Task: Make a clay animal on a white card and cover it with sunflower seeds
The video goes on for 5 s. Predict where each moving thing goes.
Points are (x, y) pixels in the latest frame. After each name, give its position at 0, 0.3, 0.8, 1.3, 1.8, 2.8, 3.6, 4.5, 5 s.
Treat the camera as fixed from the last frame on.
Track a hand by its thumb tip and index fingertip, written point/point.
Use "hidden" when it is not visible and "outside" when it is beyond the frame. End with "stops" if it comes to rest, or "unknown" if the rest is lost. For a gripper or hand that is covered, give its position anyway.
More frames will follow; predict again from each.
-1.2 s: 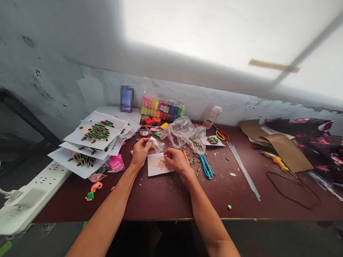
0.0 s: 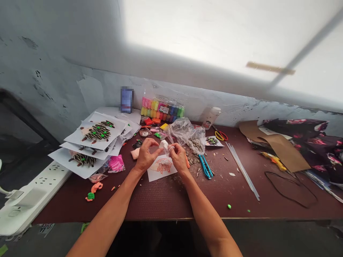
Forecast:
left hand: (163, 148)/(158, 146) (163, 152)/(164, 152) (162, 150)/(160, 145) (162, 148)/(160, 146) (161, 149)/(163, 145) (160, 145)/(161, 146) (162, 147)/(161, 146) (156, 156)/(160, 155) (153, 158)/(154, 159)
right hand: (168, 146)/(168, 149) (165, 147)/(167, 151) (165, 150)/(162, 148) (165, 148)/(162, 145) (167, 149)/(162, 145) (164, 145)/(162, 148) (164, 147)/(163, 146) (169, 146)/(169, 145) (168, 148)/(167, 148)

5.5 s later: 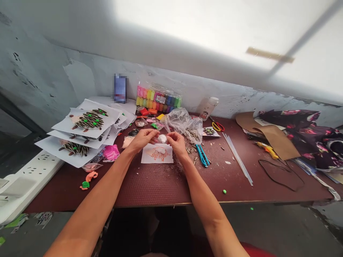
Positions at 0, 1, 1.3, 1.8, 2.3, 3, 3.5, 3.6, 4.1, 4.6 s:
small plastic bag of white clay: (162, 138) (151, 135) (151, 135) (152, 137) stops
left hand: (160, 132)/(160, 135) (154, 140)/(152, 132) (156, 139)/(152, 134) (155, 141)/(152, 136) stops
right hand: (166, 136)/(167, 137) (161, 144)/(162, 150) (163, 147)/(161, 149) (158, 155)/(158, 152) (163, 150)/(161, 148) (158, 156)/(156, 151) (154, 160)/(156, 155) (154, 160)/(154, 155) (156, 158)/(155, 155) (156, 157)/(154, 153)

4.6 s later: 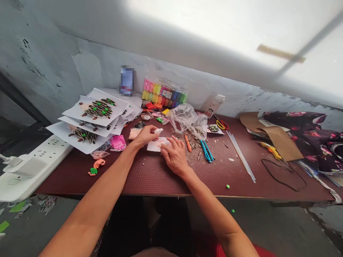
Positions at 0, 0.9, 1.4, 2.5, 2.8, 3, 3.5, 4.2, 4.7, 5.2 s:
right hand: (162, 150)/(159, 146) (157, 148)/(159, 143) (161, 146)/(160, 145) (166, 142)/(165, 142) (162, 146)/(164, 144) (161, 145)/(162, 144) (167, 142)/(166, 141) (163, 145)/(163, 143) (168, 144)/(168, 144) (166, 143)/(165, 142)

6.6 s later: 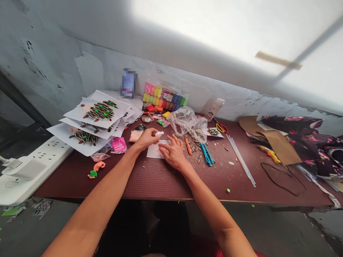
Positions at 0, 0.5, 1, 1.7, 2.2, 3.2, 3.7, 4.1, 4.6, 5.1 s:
small plastic bag of white clay: (159, 134) (159, 134) (159, 134) (159, 134) (159, 134) (156, 130) (156, 132) (157, 130) (166, 135) (165, 136)
left hand: (162, 139)/(159, 134) (162, 138)/(159, 134) (161, 138)/(159, 134) (161, 138)/(158, 134) (161, 138)/(159, 134) (157, 134)/(156, 129) (158, 135)/(156, 130) (160, 134)/(158, 128) (167, 138)/(168, 133) (167, 138)/(166, 138)
right hand: (160, 148)/(158, 145) (162, 147)/(161, 144) (160, 147)/(160, 143) (163, 148)/(163, 145) (161, 150)/(160, 146) (168, 147)/(164, 143) (170, 144)/(168, 143) (165, 135)/(164, 128) (165, 136)/(166, 135) (168, 138)/(166, 138)

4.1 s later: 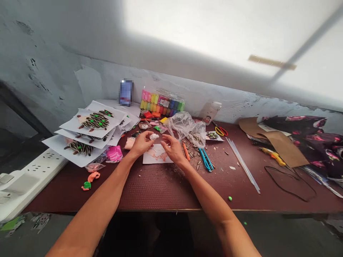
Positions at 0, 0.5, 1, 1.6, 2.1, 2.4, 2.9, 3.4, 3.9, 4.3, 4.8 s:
small plastic bag of white clay: (154, 136) (162, 142) (161, 142) (151, 136) (150, 136) (156, 135) (155, 137) stops
left hand: (156, 141)/(155, 135) (163, 144)/(164, 139) (163, 144)/(163, 144) (147, 137)/(152, 131) (149, 139)/(148, 137) (155, 137)/(152, 137) (153, 139)/(152, 138) stops
right hand: (161, 141)/(160, 135) (161, 142)/(162, 141) (164, 144)/(163, 144) (168, 148)/(169, 146) (163, 150)/(166, 152) (167, 153)/(165, 153) (168, 151)/(167, 151) (167, 156)/(163, 157) (169, 154)/(162, 153) (170, 153)/(163, 150) (170, 151)/(163, 147)

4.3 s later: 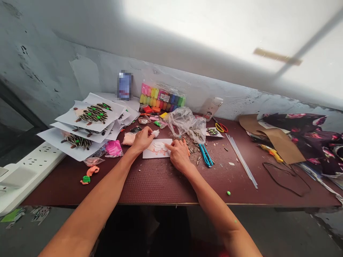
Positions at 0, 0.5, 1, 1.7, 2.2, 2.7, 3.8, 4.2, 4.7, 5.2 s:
small plastic bag of white clay: (155, 133) (156, 134) (155, 134) (156, 134) (155, 134) (155, 134) (166, 142) (167, 143) (165, 140) (152, 129)
left hand: (153, 135)/(153, 133) (152, 135)/(152, 133) (152, 135)/(152, 133) (152, 135)/(152, 133) (151, 135)/(151, 134) (152, 135)/(152, 134) (167, 141)/(166, 139) (167, 141)/(166, 143) (168, 137)/(166, 138) (150, 129)/(151, 128)
right hand: (171, 148)/(163, 146) (171, 146)/(163, 143) (169, 147)/(162, 144) (174, 147)/(166, 145) (172, 149)/(165, 150) (172, 148)/(164, 146) (166, 143)/(165, 143) (166, 144)/(166, 148) (169, 140)/(167, 144) (170, 144)/(172, 141)

